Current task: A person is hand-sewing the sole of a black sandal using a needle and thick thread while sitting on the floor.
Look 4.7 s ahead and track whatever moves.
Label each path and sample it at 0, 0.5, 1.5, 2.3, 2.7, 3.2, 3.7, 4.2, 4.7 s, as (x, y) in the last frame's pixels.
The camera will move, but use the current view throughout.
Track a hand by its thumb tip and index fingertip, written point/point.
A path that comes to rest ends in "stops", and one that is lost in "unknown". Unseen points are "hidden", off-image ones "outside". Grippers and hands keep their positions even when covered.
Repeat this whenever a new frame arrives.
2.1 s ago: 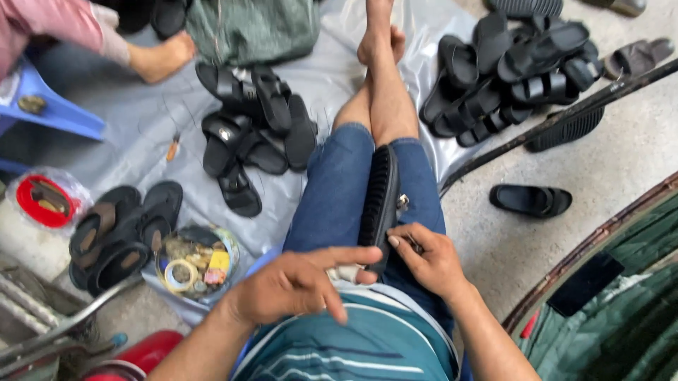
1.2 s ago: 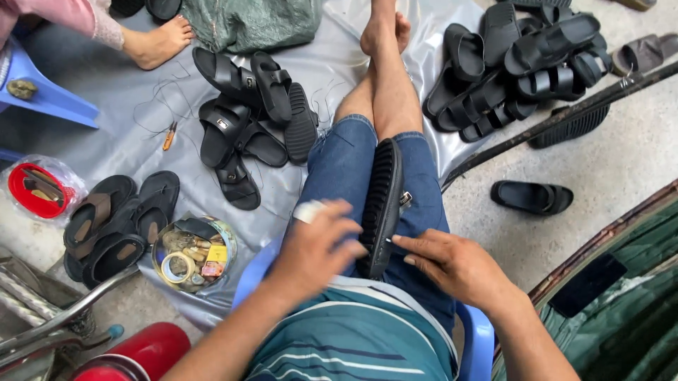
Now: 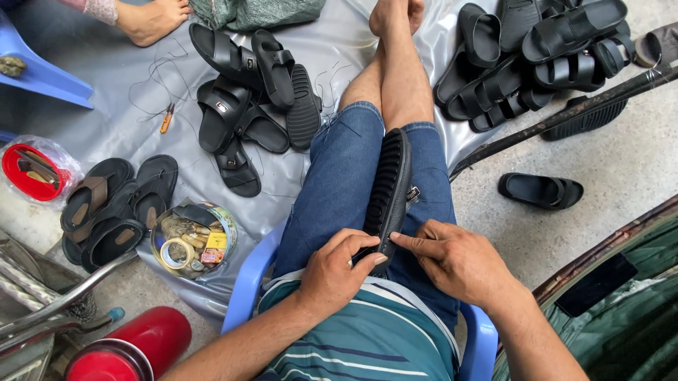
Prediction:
sewing awl with metal needle: (393, 238) (393, 236) (391, 242) (415, 229) (422, 243) (420, 236) (404, 248) (412, 245) (420, 242)
left hand: (379, 261)/(374, 241) (379, 253)/(383, 236) (365, 242)/(366, 222) (390, 246)/(392, 234) (380, 230)/(381, 228) (379, 238)/(385, 213) (369, 259)/(379, 252) (368, 268)/(375, 263) (348, 256)/(351, 254)
right hand: (426, 258)/(394, 238) (413, 251)/(393, 238) (406, 263)/(396, 246) (449, 262)/(419, 231) (404, 254)/(406, 211) (397, 233)/(389, 233) (403, 252)/(402, 246) (637, 210)/(648, 228) (408, 240)/(407, 232)

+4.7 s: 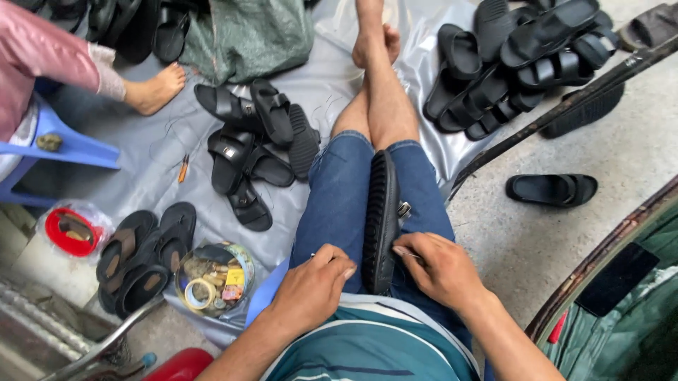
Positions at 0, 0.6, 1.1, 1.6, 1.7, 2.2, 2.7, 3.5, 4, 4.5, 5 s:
sewing awl with metal needle: (413, 256) (415, 266) (391, 260) (382, 253) (381, 252) (384, 253) (387, 247) (385, 249) (416, 244) (422, 261) (555, 194)
left hand: (345, 275)/(349, 272) (355, 269)/(371, 258) (336, 250)/(334, 230) (368, 278)/(363, 256) (368, 278)/(365, 257) (371, 276)/(373, 259) (321, 269)/(324, 270) (348, 246)/(354, 225) (378, 269)/(380, 240) (375, 258)/(377, 253) (358, 288)/(366, 282)
right hand: (402, 254)/(400, 246) (397, 255)/(396, 250) (424, 280)/(394, 260) (416, 275)/(383, 253) (416, 274)/(383, 252) (410, 273)/(386, 254) (404, 262)/(391, 247) (397, 266)/(389, 250) (454, 277)/(421, 249) (400, 261)/(400, 268) (525, 207)/(528, 212)

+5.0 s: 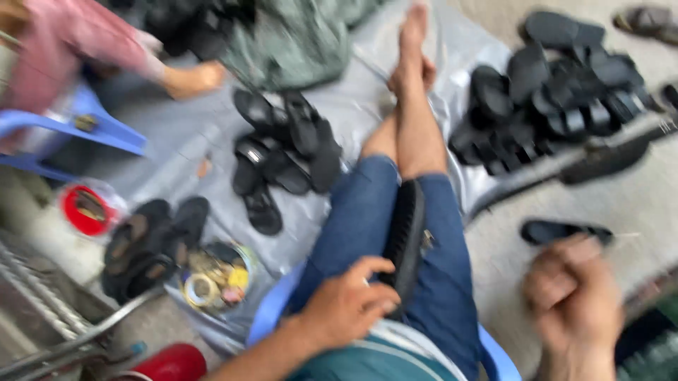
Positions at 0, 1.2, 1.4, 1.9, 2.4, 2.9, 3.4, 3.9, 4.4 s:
sewing awl with metal needle: (604, 242) (444, 272) (423, 276) (415, 270) (412, 270) (416, 273) (415, 271) (451, 262) (436, 270)
left hand: (381, 310)/(390, 305) (400, 304)/(398, 270) (399, 301)/(399, 270) (400, 295)/(395, 271) (398, 295)/(400, 277) (376, 286)/(381, 282) (385, 268)/(391, 251) (421, 287)/(425, 256) (412, 293)/(412, 290)
right hand: (568, 251)/(572, 258) (464, 306)/(451, 291) (459, 303)/(438, 283) (450, 294)/(418, 271) (435, 288)/(417, 271) (428, 287)/(424, 274) (427, 289)/(420, 272) (490, 301)/(454, 264) (438, 276)/(440, 275)

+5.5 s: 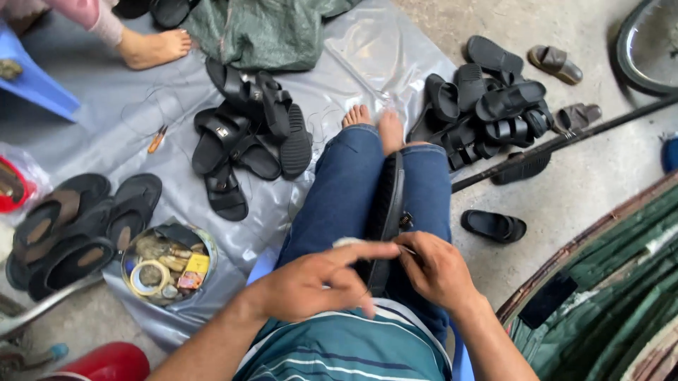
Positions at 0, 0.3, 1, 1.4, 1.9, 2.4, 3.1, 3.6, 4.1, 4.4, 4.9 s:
sewing awl with metal needle: (409, 251) (410, 256) (387, 255) (387, 254) (386, 252) (389, 253) (389, 254) (380, 245) (381, 249) (378, 250) (389, 250)
left hand: (360, 303)/(363, 315) (369, 285)/(370, 250) (365, 268)/(365, 247) (371, 272)/(368, 256) (372, 271)/(375, 255) (360, 270)/(368, 262) (350, 268)/(388, 238) (359, 266)/(359, 234) (357, 258)/(377, 228) (344, 250)/(357, 211) (355, 250)/(380, 239)
right hand: (403, 252)/(398, 243) (398, 257)/(394, 250) (413, 280)/(390, 253) (417, 275)/(389, 252) (411, 275)/(389, 249) (404, 265)/(393, 251) (400, 268)/(391, 250) (391, 258)/(385, 243) (390, 264)/(385, 247) (392, 265)/(381, 248) (427, 282)/(397, 246)

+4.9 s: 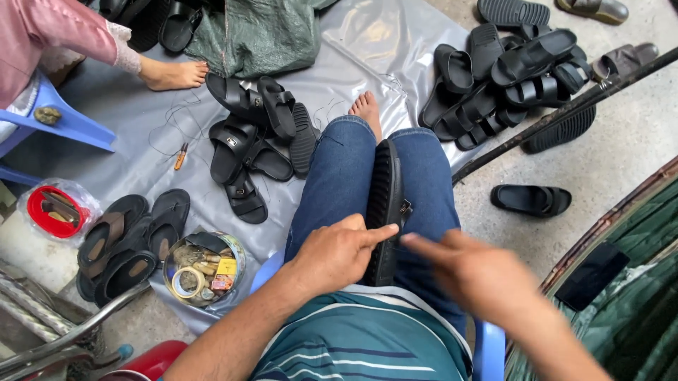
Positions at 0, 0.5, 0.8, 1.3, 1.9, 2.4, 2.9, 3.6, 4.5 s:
sewing awl with metal needle: (401, 244) (413, 244) (407, 250) (595, 209) (415, 242) (474, 253) (401, 241) stops
left hand: (366, 246)/(392, 233) (383, 246)/(387, 244) (372, 271)/(378, 265) (357, 267)/(370, 244) (354, 283)/(374, 282) (354, 263)/(364, 241) (322, 225)/(299, 229) (380, 266)/(373, 243) (386, 266)/(387, 250)
right hand: (446, 275)/(411, 239) (409, 259)/(405, 230) (409, 258)/(411, 254) (565, 194)/(571, 190) (403, 246)/(399, 236) (452, 259)/(445, 248) (431, 267)/(404, 240) (429, 264)/(397, 239) (412, 252)/(403, 242)

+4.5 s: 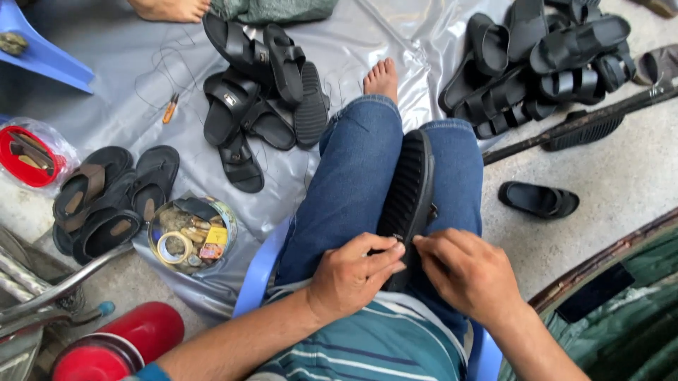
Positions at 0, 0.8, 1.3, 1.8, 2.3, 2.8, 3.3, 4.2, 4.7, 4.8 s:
sewing awl with metal needle: (412, 241) (413, 242) (417, 247) (409, 243) (411, 240) (409, 241) (440, 235) (439, 264) (422, 249) (413, 253)
left hand: (398, 266)/(402, 250) (386, 251)/(401, 230) (380, 260)/(381, 228) (387, 261)/(383, 245) (394, 261)/(387, 247) (384, 248)/(389, 228) (401, 260)/(417, 223) (387, 239)/(392, 236) (385, 269)/(392, 262) (382, 267)/(389, 262)
right hand: (428, 253)/(420, 242) (426, 263)/(415, 243) (453, 278)/(423, 245) (444, 270)/(414, 242) (426, 251)/(417, 238) (422, 254)/(413, 240) (478, 275)/(442, 235) (417, 293)/(428, 237) (416, 257)/(424, 239) (415, 262)/(422, 261)

